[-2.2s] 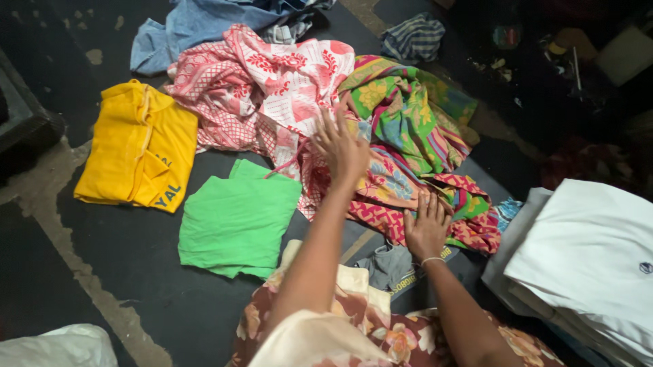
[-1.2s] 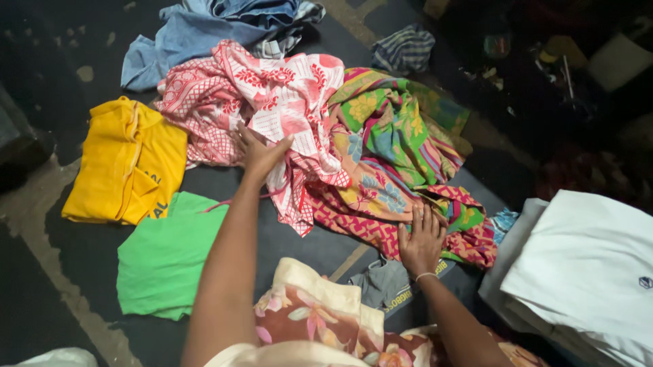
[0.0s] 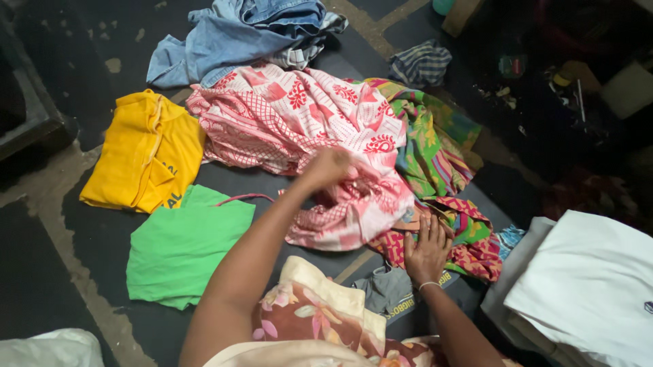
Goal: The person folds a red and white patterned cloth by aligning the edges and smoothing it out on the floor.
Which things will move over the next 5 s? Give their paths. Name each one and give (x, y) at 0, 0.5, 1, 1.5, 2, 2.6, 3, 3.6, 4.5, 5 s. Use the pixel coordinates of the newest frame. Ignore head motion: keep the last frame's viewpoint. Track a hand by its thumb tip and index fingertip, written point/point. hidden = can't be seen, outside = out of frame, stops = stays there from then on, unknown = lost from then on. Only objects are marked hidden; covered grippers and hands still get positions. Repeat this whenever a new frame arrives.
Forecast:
red and white patterned cloth: (311, 143) (321, 156) (350, 159) (350, 193) (356, 186) (412, 165) (496, 216) (487, 226) (418, 203) (419, 206)
left hand: (348, 166)/(344, 170) (277, 121)/(272, 120) (385, 173)/(371, 162) (418, 257)/(426, 238) (349, 163)/(347, 146) (311, 154)/(294, 148) (353, 161)/(384, 154) (360, 196)/(371, 178) (396, 176)/(374, 166) (403, 185)/(401, 180)
right hand: (407, 234)/(424, 214) (407, 237)/(422, 215) (411, 241)/(423, 216) (449, 226)/(445, 218) (345, 193)/(379, 151) (481, 136)/(478, 124) (621, 179)/(625, 165) (605, 233)/(610, 230) (412, 241)/(427, 216) (426, 225)/(435, 212)

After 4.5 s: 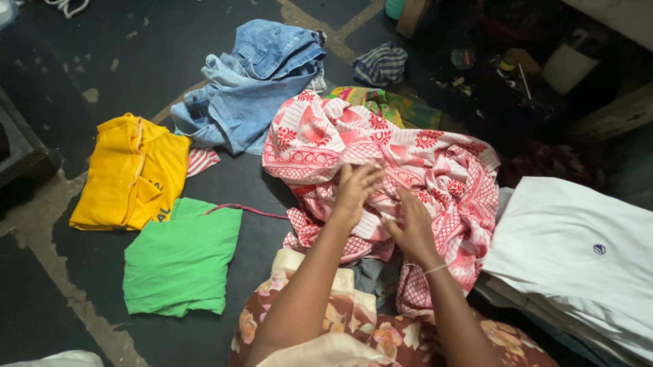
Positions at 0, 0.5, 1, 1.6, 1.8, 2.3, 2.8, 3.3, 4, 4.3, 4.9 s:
red and white patterned cloth: (386, 183) (385, 184) (385, 184) (385, 183) (384, 182) (385, 181) (386, 180) (364, 183) (389, 193) (390, 192) (385, 194)
left hand: (365, 164)/(346, 160) (371, 170)/(369, 166) (371, 174)/(378, 166) (380, 178)/(385, 172) (392, 181)/(394, 173) (373, 162)/(372, 157) (349, 152)/(347, 152) (144, 164)/(154, 166) (212, 163)/(209, 160) (394, 201)/(361, 158) (401, 197)/(407, 187)
right hand: (387, 222)/(398, 197) (397, 205)/(404, 192) (389, 194)/(390, 189) (394, 203)/(398, 192) (392, 196)/(406, 174) (412, 195)/(423, 172) (469, 181)/(471, 163) (518, 205)/(528, 200) (554, 211)/(550, 189) (467, 220)/(459, 190) (531, 203)/(538, 193)

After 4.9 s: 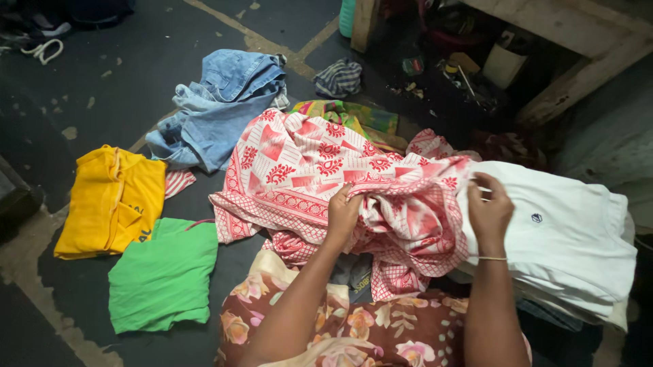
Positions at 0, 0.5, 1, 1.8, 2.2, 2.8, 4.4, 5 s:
red and white patterned cloth: (347, 194) (345, 192) (341, 195) (357, 188) (339, 192) (338, 194) (366, 198) (341, 198)
left hand: (361, 194)/(365, 185) (356, 195)/(362, 185) (303, 180)/(307, 174) (285, 176)/(286, 167) (271, 179)/(272, 168) (271, 182)/(275, 172) (151, 175)/(149, 167) (414, 225)/(400, 171)
right hand: (471, 184)/(476, 175) (428, 207)/(447, 187) (442, 189)/(445, 185) (519, 169)/(521, 159) (476, 183)/(477, 177) (408, 201)/(418, 186) unknown

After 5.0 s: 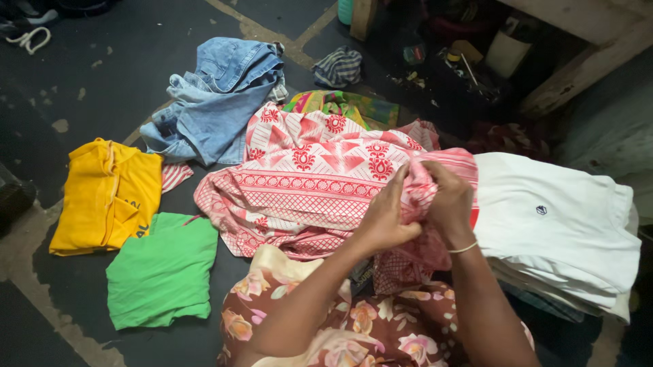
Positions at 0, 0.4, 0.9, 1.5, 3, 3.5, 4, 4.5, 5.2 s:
red and white patterned cloth: (342, 192) (342, 189) (358, 182) (337, 193) (328, 191) stops
left hand: (417, 220)/(403, 164) (348, 177)/(351, 150) (195, 147)/(191, 137) (276, 161)/(249, 151) (279, 167)/(245, 156) (368, 192)/(373, 195) (358, 191)/(370, 192) (362, 195)/(374, 196) (351, 200)/(357, 190)
right hand: (426, 174)/(424, 160) (463, 178)/(462, 168) (568, 158)/(570, 145) (458, 173)/(476, 154) (415, 218)/(408, 207) (414, 199)/(410, 188) (394, 196)/(393, 181) (381, 207)/(374, 191) (425, 200)/(419, 192)

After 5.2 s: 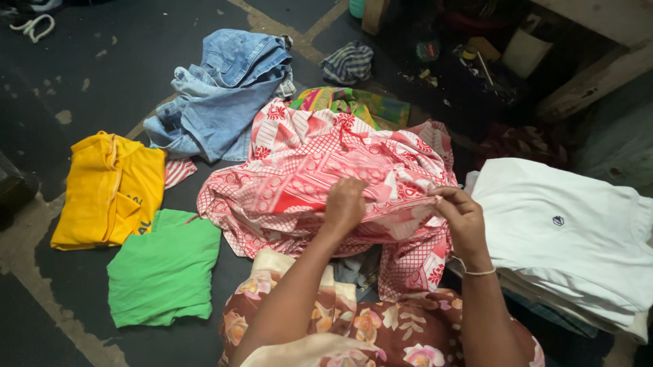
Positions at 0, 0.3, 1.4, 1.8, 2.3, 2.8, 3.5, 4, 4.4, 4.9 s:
red and white patterned cloth: (337, 189) (337, 188) (338, 189) (335, 191) (354, 186) (362, 193) (376, 190) (374, 172) (361, 182) (361, 182)
left hand: (360, 197)/(366, 187) (381, 207)/(380, 205) (358, 130)/(361, 127) (408, 165)/(414, 162) (385, 202)/(387, 185) (353, 150)/(360, 143) (277, 131)/(283, 128) (261, 84)/(235, 72) (402, 183)/(414, 168) (366, 177)/(373, 171)
right hand: (438, 200)/(432, 192) (434, 209)/(431, 202) (438, 188)/(434, 180) (419, 183)/(415, 175) (553, 130)/(579, 105) (629, 131)/(625, 137) outside outside (634, 156)/(633, 158) (641, 168)/(641, 169)

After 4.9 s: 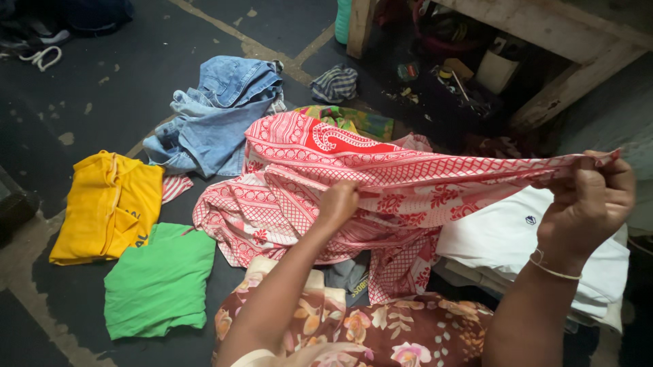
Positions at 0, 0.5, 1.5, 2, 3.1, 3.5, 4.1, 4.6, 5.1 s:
red and white patterned cloth: (347, 194) (351, 195) (351, 197) (355, 194) (353, 196) (358, 197) (369, 196) stops
left hand: (353, 190)/(359, 185) (326, 186)/(326, 183) (311, 187)/(312, 176) (300, 176)/(298, 174) (341, 205)/(339, 198) (352, 194)/(322, 173) (235, 158)/(239, 156) (239, 168)/(222, 164) (362, 197)/(363, 183)
right hand: (584, 168)/(584, 169) (600, 174)/(600, 176) (616, 184)/(611, 182) (651, 208)/(643, 205) (487, 168)/(478, 162) (503, 169)/(497, 166) (546, 179)/(544, 173) (535, 171)/(531, 168) (531, 171)/(530, 167)

